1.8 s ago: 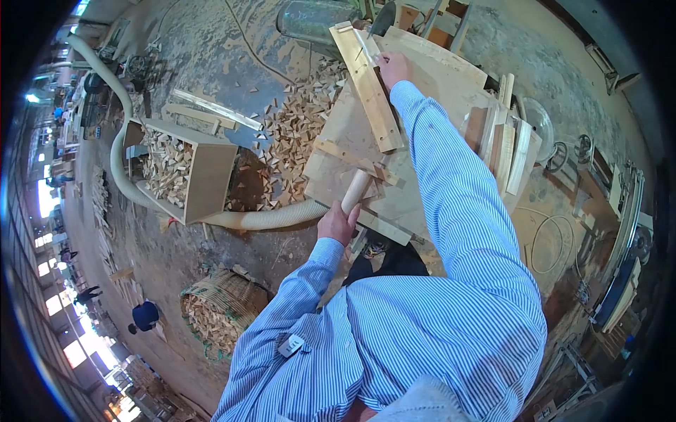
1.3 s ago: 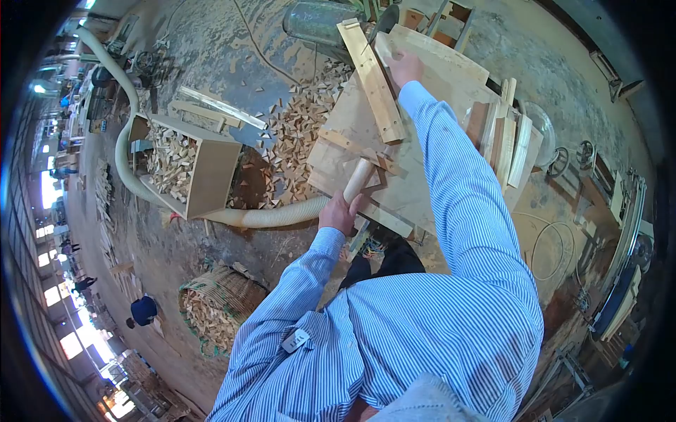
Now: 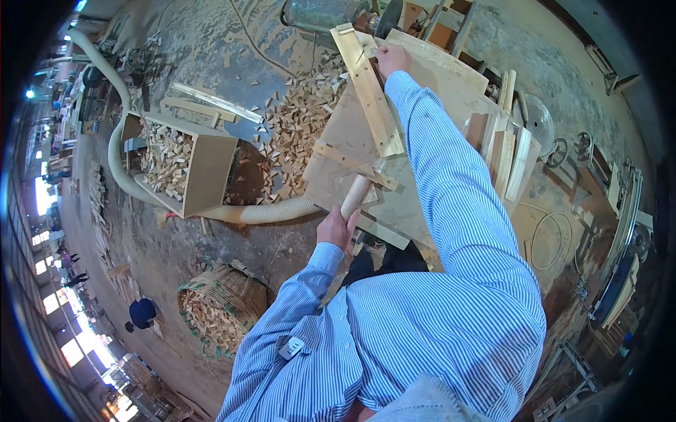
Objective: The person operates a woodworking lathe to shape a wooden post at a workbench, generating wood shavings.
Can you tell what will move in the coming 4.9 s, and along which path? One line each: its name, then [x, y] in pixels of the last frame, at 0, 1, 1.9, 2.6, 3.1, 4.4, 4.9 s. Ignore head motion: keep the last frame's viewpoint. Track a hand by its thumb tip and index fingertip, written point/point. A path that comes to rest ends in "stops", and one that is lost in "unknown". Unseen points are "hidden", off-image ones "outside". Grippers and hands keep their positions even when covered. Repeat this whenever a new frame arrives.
wooden sliding saw table with handle and angled fence: [412, 142] [414, 132] [393, 187] [410, 184] [408, 179] [398, 172] [409, 156]
tan wood strip: [505, 162] [505, 162] [505, 162] [485, 154] [479, 140] [374, 75] [377, 66]
left hand: [358, 213]/[342, 216] [368, 194]/[350, 195] [345, 237]/[331, 232] [348, 239]/[330, 237] [347, 237]/[329, 236] [345, 238]/[329, 240] [352, 222]/[336, 224]
right hand: [372, 50]/[378, 54] [390, 46]/[391, 43] [309, 203]/[308, 187] [474, 217]/[490, 211] [484, 199]/[495, 195] [373, 106]/[378, 98] [380, 91]/[383, 85]

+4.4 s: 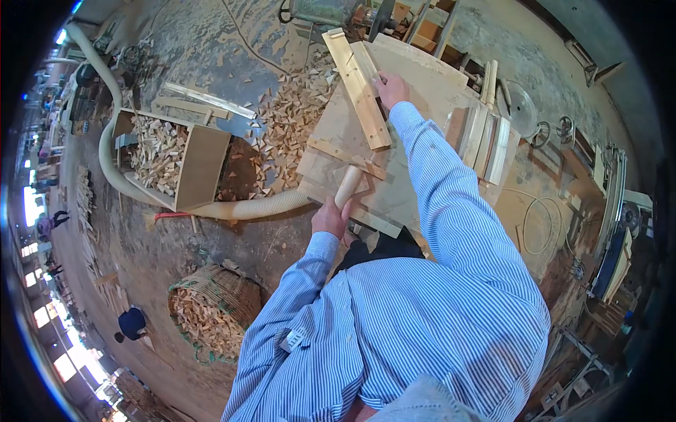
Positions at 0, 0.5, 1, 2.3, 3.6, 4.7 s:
wooden sliding saw table with handle and angled fence: [399, 137] [408, 123] [422, 101] [409, 126] [422, 96] [408, 123]
tan wood strip: [367, 66] [372, 55] [386, 34] [376, 62] [388, 32] [366, 42]
left hand: [351, 202]/[334, 207] [358, 187]/[341, 191] [371, 157]/[354, 161] [358, 188]/[340, 193] [374, 152]/[356, 158] [359, 186]/[341, 190]
right hand: [373, 80]/[377, 75] [379, 68]/[381, 64] [391, 45]/[392, 44] [382, 73]/[386, 72] [393, 40]/[396, 37] [373, 50]/[376, 49]

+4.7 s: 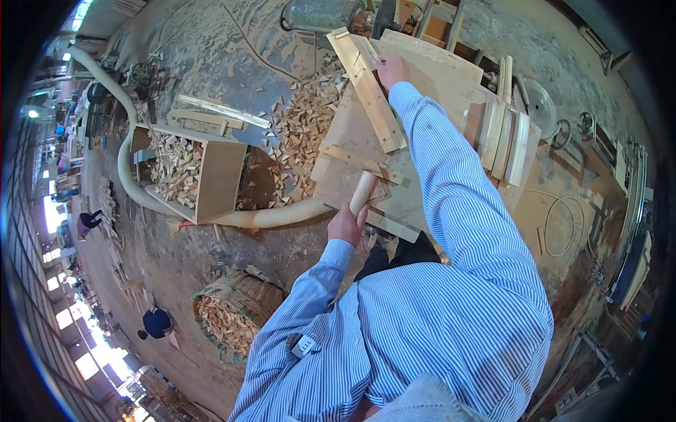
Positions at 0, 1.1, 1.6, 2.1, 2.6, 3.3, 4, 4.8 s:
wooden sliding saw table with handle and angled fence: [416, 139] [427, 118] [416, 140] [416, 142] [426, 118] [428, 108] [401, 153] [400, 186]
tan wood strip: [367, 53] [387, 39] [373, 62] [374, 49] [375, 33] [386, 28] hidden hidden
left hand: [366, 209]/[350, 213] [375, 184]/[358, 188] [365, 210]/[349, 214] [364, 212]/[348, 216] [376, 185]/[360, 190] [380, 176]/[362, 182] [360, 215]/[345, 217] [353, 237]/[343, 232]
right hand: [374, 61]/[378, 59] [393, 46]/[396, 44] [379, 71]/[385, 72] [371, 54]/[375, 59] [379, 34]/[383, 39] [387, 36]/[395, 35] [464, 94]/[462, 92] [401, 225]/[409, 209]

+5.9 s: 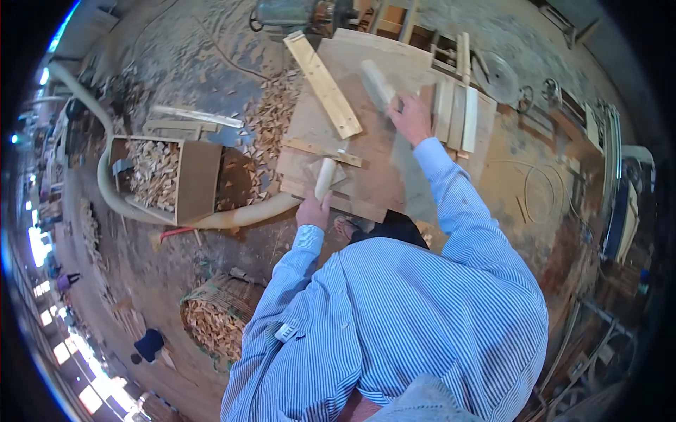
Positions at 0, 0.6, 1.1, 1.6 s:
wooden sliding saw table with handle and angled fence: [372, 124] [373, 120] [377, 107] [387, 78]
light planed wood strip: [380, 87] [336, 62] [338, 52] [341, 36]
left hand: [329, 193]/[313, 197] [331, 191]/[316, 198] [335, 175]/[320, 182] [347, 138]/[331, 145]
right hand: [389, 106]/[400, 98] [334, 70]/[338, 67] [338, 55]/[342, 51] [349, 30]/[351, 29]

